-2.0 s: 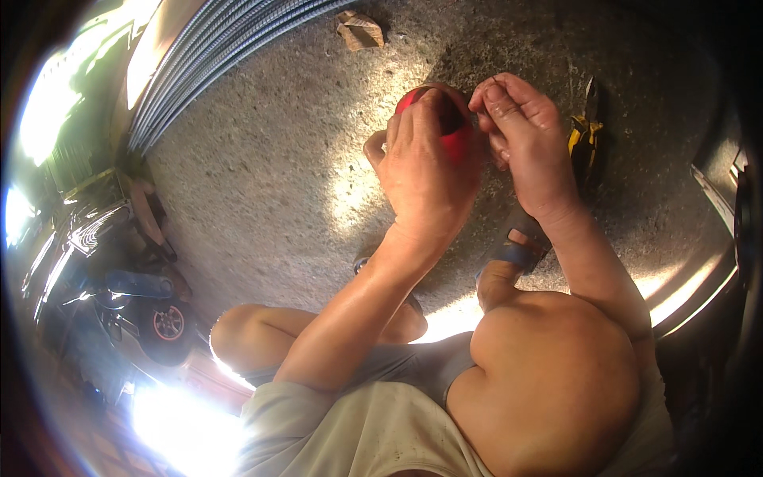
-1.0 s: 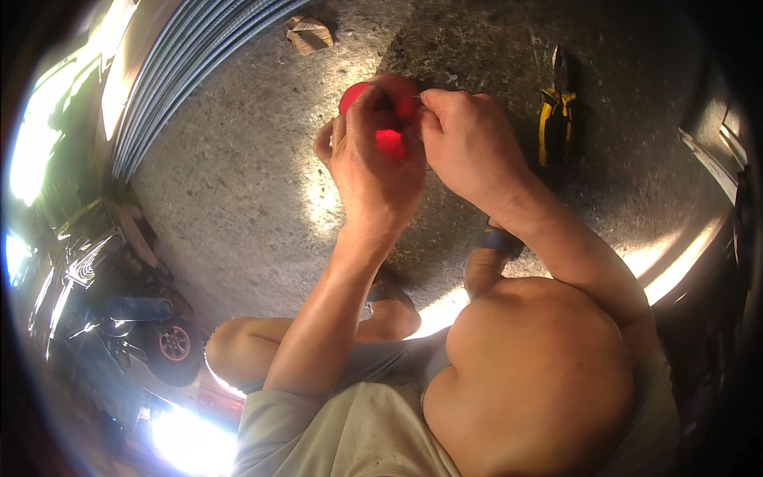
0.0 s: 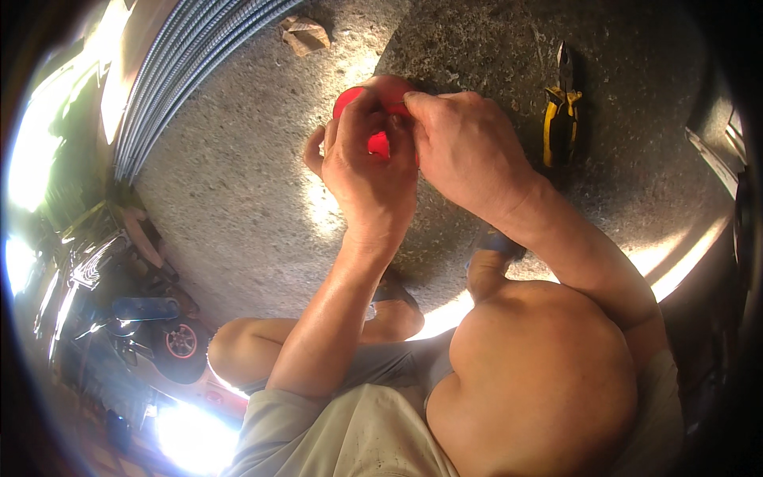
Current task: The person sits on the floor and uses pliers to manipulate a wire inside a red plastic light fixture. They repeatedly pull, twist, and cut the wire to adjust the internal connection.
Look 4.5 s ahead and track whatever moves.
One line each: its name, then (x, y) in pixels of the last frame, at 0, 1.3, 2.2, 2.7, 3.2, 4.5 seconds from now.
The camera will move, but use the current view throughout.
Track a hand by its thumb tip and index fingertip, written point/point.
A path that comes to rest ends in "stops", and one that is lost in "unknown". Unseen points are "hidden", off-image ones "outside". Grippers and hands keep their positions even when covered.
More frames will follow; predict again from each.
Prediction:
thin metal wire: (403, 105) hidden (414, 92) stops
left hand: (397, 118)/(384, 98) (407, 108)/(399, 86) (406, 104)/(410, 100) (406, 107)/(403, 89) (409, 110)/(403, 86) (403, 113)/(398, 89)
right hand: (417, 127)/(420, 124) (425, 116)/(429, 118) (423, 103)/(423, 106) (418, 113)/(422, 110) (427, 103)/(422, 112) (420, 103)/(418, 104)

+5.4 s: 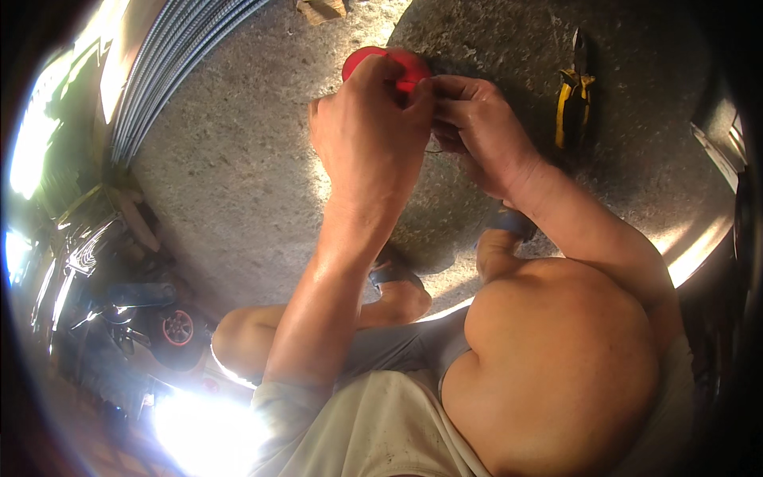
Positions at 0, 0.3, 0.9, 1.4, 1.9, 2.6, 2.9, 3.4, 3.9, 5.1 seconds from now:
red plastic fixture: (389, 74) (384, 70) (381, 66) (383, 69) (392, 65) (327, 92) (318, 107) (411, 79) stops
left hand: (425, 85)/(402, 72) (411, 83)/(388, 74) (410, 81)/(391, 70) (413, 79)/(387, 75) (401, 75)/(385, 70) (315, 29)/(307, 31) (294, 44)/(287, 46) (417, 84)/(414, 78) (419, 89)/(416, 78) (418, 88)/(420, 70)
right hand: (423, 101)/(406, 103) (417, 93)/(400, 94) (408, 99)/(389, 94) (418, 98)/(408, 88) (407, 89)/(400, 77) (362, 68)/(354, 54) (324, 63)/(305, 48) (414, 93)/(401, 93) (427, 105)/(419, 104) (421, 92)/(413, 92)

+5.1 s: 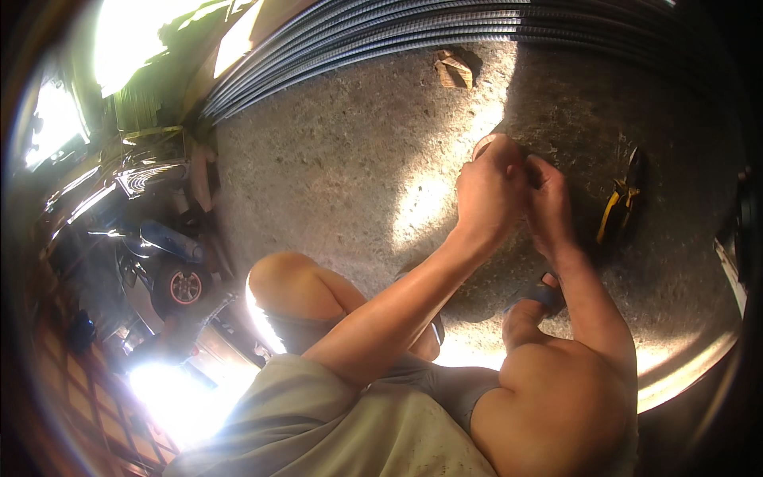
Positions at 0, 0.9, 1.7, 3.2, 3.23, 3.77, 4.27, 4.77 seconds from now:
red plastic fixture: (503, 159) (506, 175) (499, 161) (507, 167) (509, 169) (519, 178) (468, 156) (470, 130)
thin metal wire: hidden (529, 178) (532, 177) (537, 172) (538, 173) (547, 167) hidden hidden
left hand: (509, 167)/(514, 154) (498, 176)/(507, 133) (515, 162)/(507, 153) (522, 187)/(528, 168) (524, 187)/(532, 168) (523, 184)/(539, 163) (474, 149)/(484, 114) (500, 120)/(508, 99)
right hand: (510, 172)/(504, 169) (533, 179)/(527, 169) (544, 181)/(541, 172) (556, 170)/(547, 175) (556, 171)/(546, 174) (550, 171)/(541, 174) (507, 153)/(499, 142) (499, 129)/(503, 118)

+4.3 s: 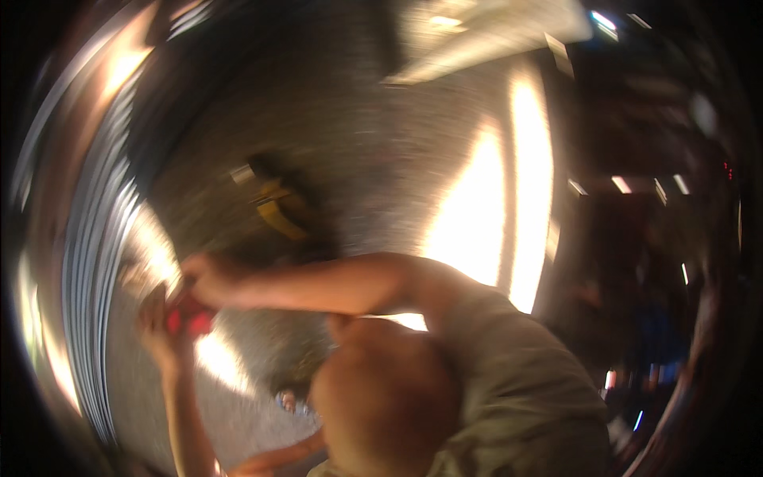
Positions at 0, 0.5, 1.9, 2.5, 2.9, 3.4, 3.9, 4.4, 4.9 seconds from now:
red plastic fixture: (188, 315) (183, 294) (224, 269) (219, 273) (221, 273) (219, 266) (221, 263) (219, 282) (222, 284)
thin metal wire: hidden hidden hidden (245, 272) (246, 265) (238, 260) (241, 269) (245, 279) (248, 295)
left hand: (189, 305)/(170, 282) (184, 270)/(176, 252) (230, 275)/(212, 253) (237, 276)/(228, 258) (232, 281)/(230, 265) (232, 272)/(228, 264) (232, 273)/(231, 268) (250, 314)/(228, 301) (254, 319)/(226, 299)
right hand: (199, 287)/(190, 287) (195, 271)/(191, 261) (248, 266)/(238, 254) (250, 271)/(240, 276) (248, 266)/(250, 262) (239, 260)/(241, 259) (240, 261)/(237, 265) (246, 279)/(238, 261) (265, 289)/(227, 272)

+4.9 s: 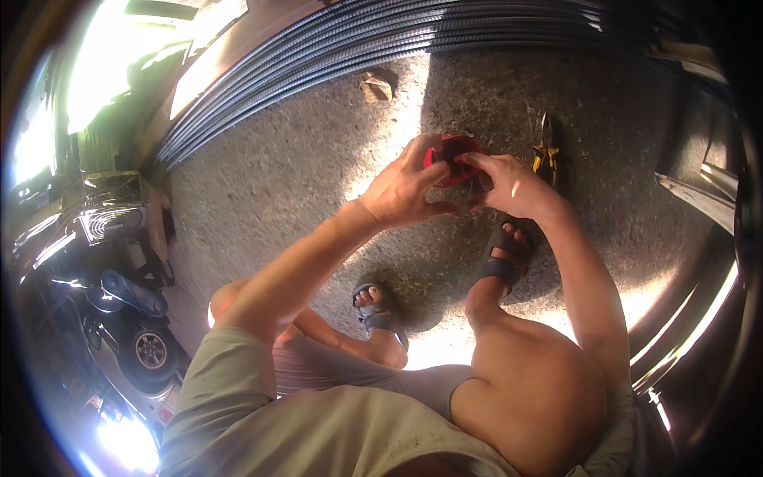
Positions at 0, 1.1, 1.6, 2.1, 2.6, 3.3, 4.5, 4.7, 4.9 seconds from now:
red plastic fixture: (453, 161) (451, 155) (449, 157) (476, 96) (460, 102) (455, 93) (463, 102) (469, 104) (472, 103)
thin metal wire: (459, 191) (453, 181) (464, 141) (474, 102) (452, 103) (443, 96) (440, 104) (450, 97) (454, 95)
yellow and black pliers: (546, 155) (546, 155) (546, 155) (546, 155) (546, 155) (546, 155) (519, 178) (501, 185) (507, 185)
left hand: (451, 211)/(450, 174) (448, 208)/(447, 183) (453, 201)/(444, 177) (489, 127)/(482, 93) (466, 140)/(466, 115) (440, 122)/(443, 106) (440, 111)/(449, 108) (449, 112)/(454, 112) (450, 108)/(454, 108)
right hand: (477, 201)/(462, 158) (461, 189)/(446, 166) (463, 192)/(451, 177) (490, 133)/(486, 113) (480, 136)/(474, 116) (461, 132)/(453, 110) (518, 217)/(509, 193) (511, 221)/(498, 193) (516, 221)/(503, 198)

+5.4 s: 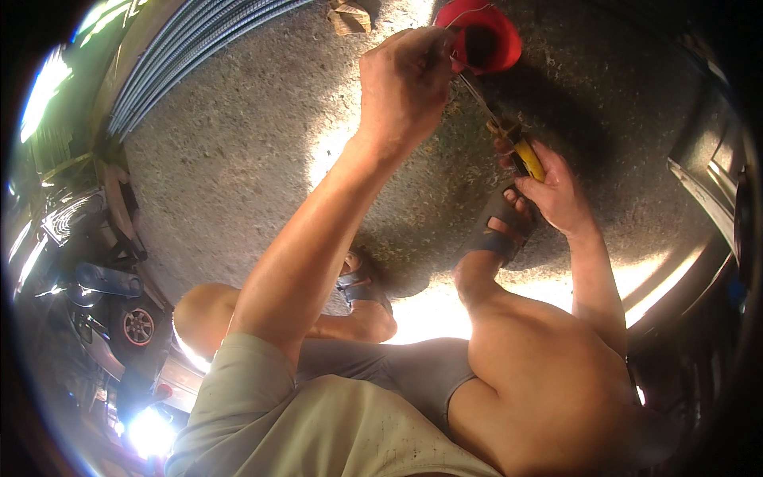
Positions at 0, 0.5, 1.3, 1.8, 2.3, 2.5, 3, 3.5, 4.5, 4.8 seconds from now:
red plastic fixture: (479, 38) (467, 48) (467, 45) (472, 46) (473, 47) (472, 46) (469, 46) (467, 46) (463, 45) (456, 52)
thin metal wire: (451, 26) (440, 36) (447, 47) (441, 47) (444, 57) (444, 56) (440, 50) (436, 47) (435, 56) (423, 56)
yellow and black pliers: (510, 134) (541, 156) hidden hidden (537, 165) stops
left hand: (440, 45)/(451, 39) (427, 47)/(439, 38) (443, 72)/(444, 33) (439, 78)/(436, 39) (444, 82)/(439, 64) (446, 85)/(439, 68) (432, 79)/(433, 64) (433, 79)/(431, 64) (416, 87)/(416, 57) (417, 90)/(410, 56)
right hand: (520, 181)/(503, 149) (543, 191)/(541, 165) (460, 63)/(440, 51) (468, 54)/(450, 43) (465, 59)/(449, 50) (469, 61)/(450, 54) (461, 60)/(444, 50) (450, 62)/(442, 53) (440, 66)/(440, 66) (448, 80)/(456, 63)

